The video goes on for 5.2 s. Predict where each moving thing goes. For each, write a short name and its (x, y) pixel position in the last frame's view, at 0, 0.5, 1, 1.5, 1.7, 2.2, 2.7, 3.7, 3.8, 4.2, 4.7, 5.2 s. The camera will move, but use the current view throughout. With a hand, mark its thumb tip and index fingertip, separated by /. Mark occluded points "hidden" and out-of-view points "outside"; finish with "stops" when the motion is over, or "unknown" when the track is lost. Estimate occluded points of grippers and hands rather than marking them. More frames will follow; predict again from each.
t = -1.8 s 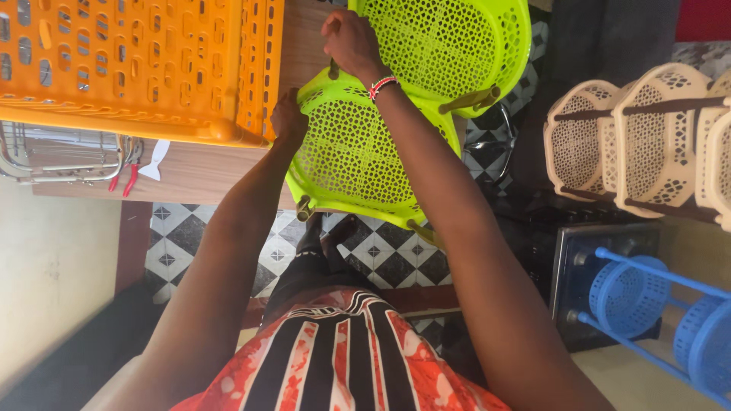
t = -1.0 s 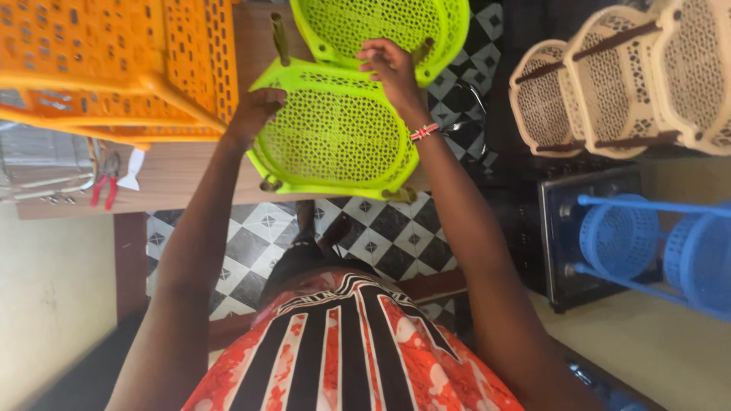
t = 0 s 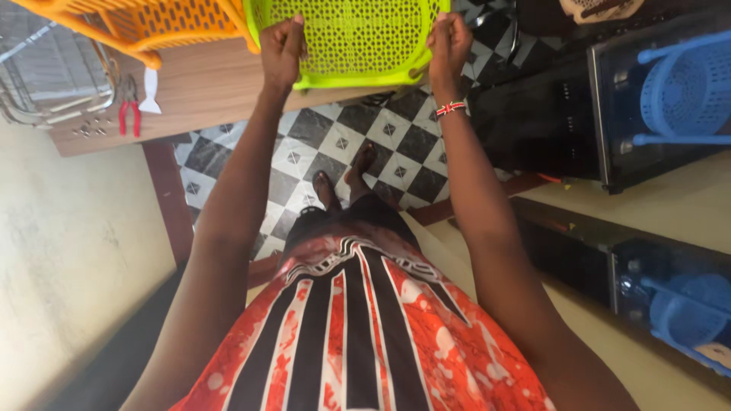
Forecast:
left hand: (298, 19)/(301, 48) (283, 16)/(282, 50) outside outside outside outside outside outside outside outside outside outside
right hand: (443, 18)/(436, 32) (438, 13)/(424, 34) outside outside outside outside outside outside outside outside outside outside

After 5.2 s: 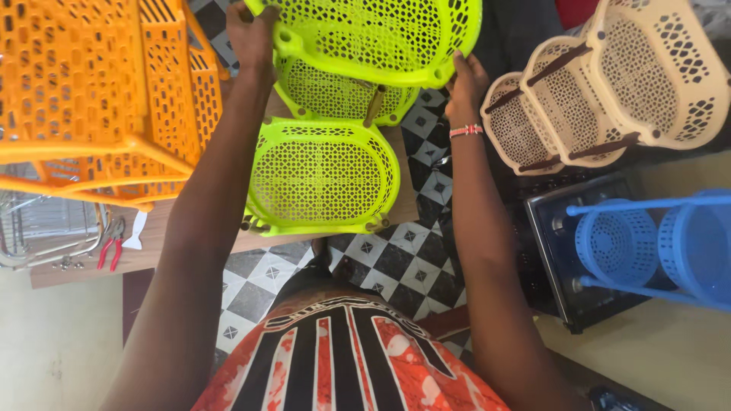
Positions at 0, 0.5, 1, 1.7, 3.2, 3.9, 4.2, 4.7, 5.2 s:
lime green plastic basket tray: (365, 17) (349, 85) (358, 157) (355, 170) (348, 163) (340, 159) (337, 156) (341, 158) (336, 180)
left hand: (273, 6)/(259, 2) (249, 90)/(239, 80) (267, 168)/(265, 153) (275, 186)/(274, 171) (282, 206)/(295, 203) (279, 197)/(256, 176) (272, 191)/(237, 163) (261, 102)/(260, 81) (273, 82)/(261, 84)
right hand: (458, 52)/(458, 45) (457, 133)/(457, 122) (459, 198)/(458, 187) (445, 200)/(445, 194) (425, 207)/(418, 199) (434, 195)/(425, 188) (459, 171)/(459, 163) (433, 117)/(434, 113) (388, 99)/(393, 118)

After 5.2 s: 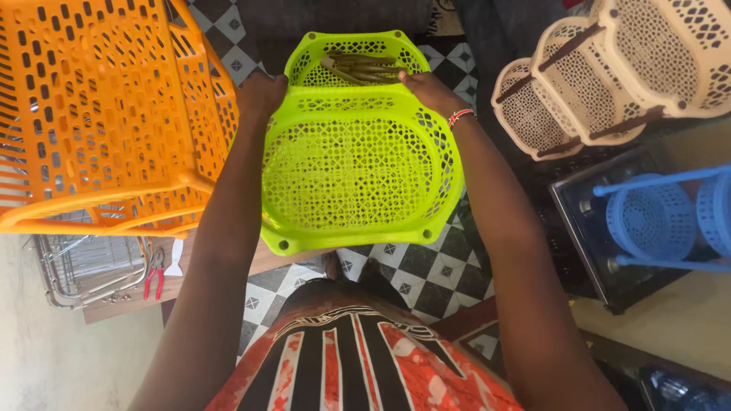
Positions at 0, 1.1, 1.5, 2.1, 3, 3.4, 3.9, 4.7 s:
lime green plastic basket tray: (356, 169) (346, 172) (342, 167) (430, 55) stops
olive green plastic post: (360, 69) (360, 69) (360, 69) (371, 78) (355, 79) (359, 76) (384, 7) outside
left hand: (281, 76)/(269, 82) (267, 76)/(258, 89) (267, 71)/(259, 75) (325, 67)/(327, 69) (327, 80)/(326, 84) (321, 54)/(319, 57) outside outside
right hand: (400, 76)/(407, 97) (385, 80)/(392, 89) (383, 80)/(388, 105) (383, 105)/(382, 87) (367, 108)/(363, 69) (373, 103)/(368, 70) (377, 45)/(380, 8) outside/(364, 15)

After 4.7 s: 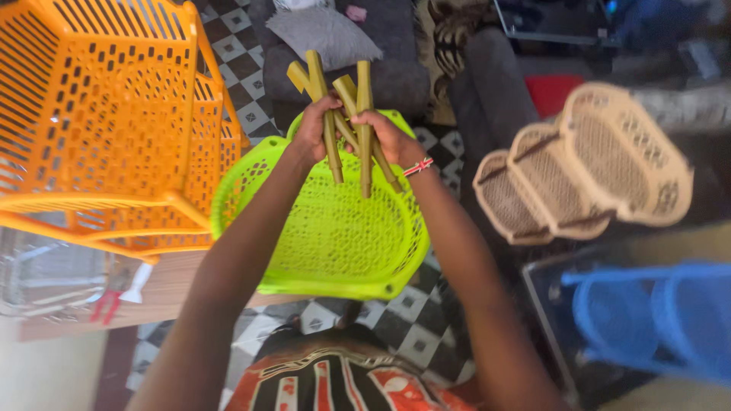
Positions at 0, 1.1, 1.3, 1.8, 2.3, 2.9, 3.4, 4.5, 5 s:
olive green plastic post: (371, 143) (452, 194) (458, 207) (464, 212) (453, 208) (453, 206) (446, 210) (450, 205) (450, 205)
olive green plastic post: (364, 128) (314, 192) (318, 197) (332, 213) (331, 218) (334, 217) (330, 215) (355, 184) (337, 188)
olive green plastic post: (326, 116) (283, 172) (282, 172) (297, 180) (293, 184) (295, 183) (293, 183) (300, 186) (301, 198)
olive green plastic post: (322, 108) (284, 170) (283, 180) (300, 187) (296, 192) (298, 191) (294, 190) (290, 180) (293, 189)
left hand: (335, 97)/(345, 96) (285, 153)/(292, 154) (293, 161)/(296, 165) (306, 172)/(311, 173) (306, 177)/(314, 177) (307, 177)/(310, 180) (305, 175)/(309, 179) (313, 198)/(306, 188) (318, 203)/(316, 200)
right hand: (352, 115)/(338, 124) (451, 172)/(452, 182) (469, 187)/(465, 199) (468, 196)/(460, 203) (451, 192)/(447, 194) (449, 191)/(447, 193) (441, 198)/(445, 194) (336, 192)/(348, 182) (324, 204)/(330, 194)

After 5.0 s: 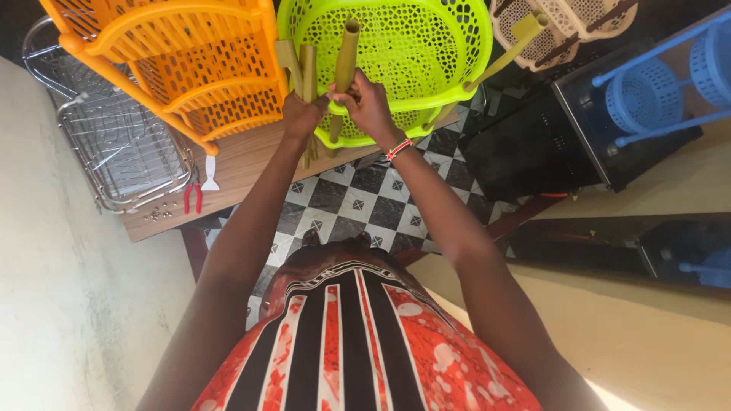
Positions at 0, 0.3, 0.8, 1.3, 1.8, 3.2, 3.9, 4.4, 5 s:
olive green plastic post: (346, 63) (346, 60) (289, 87) stops
olive green plastic post: (308, 91) (312, 86) (296, 37) (467, 5) outside outside outside outside outside
olive green plastic post: (295, 82) (296, 76) (268, 23) outside outside outside outside outside outside
left hand: (329, 92)/(326, 89) (324, 93)/(312, 78) outside outside outside outside outside outside outside
right hand: (336, 92)/(340, 77) (336, 92)/(342, 79) (352, 53)/(356, 47) (384, 39)/(386, 13) outside outside outside outside outside

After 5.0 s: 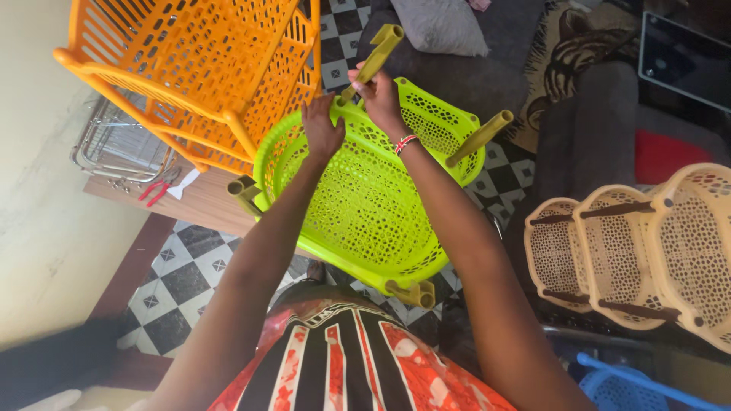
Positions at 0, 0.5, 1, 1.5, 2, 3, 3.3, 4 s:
olive green plastic post: (372, 63) (359, 58) (347, 60) (346, 62) (344, 64) (332, 56) stops
left hand: (342, 116)/(333, 91) (342, 115)/(337, 100) (341, 114)/(335, 98) (337, 112)/(339, 100) (336, 112)/(334, 99) (382, 106)/(389, 96) (391, 138)/(393, 116) (408, 133)/(404, 120)
right hand: (353, 79)/(357, 64) (351, 79)/(345, 69) (343, 84)/(339, 76) (338, 97)/(339, 89) (339, 103)/(340, 99) (451, 49)/(452, 64) (510, 89)/(509, 89) (435, 172)/(430, 171)

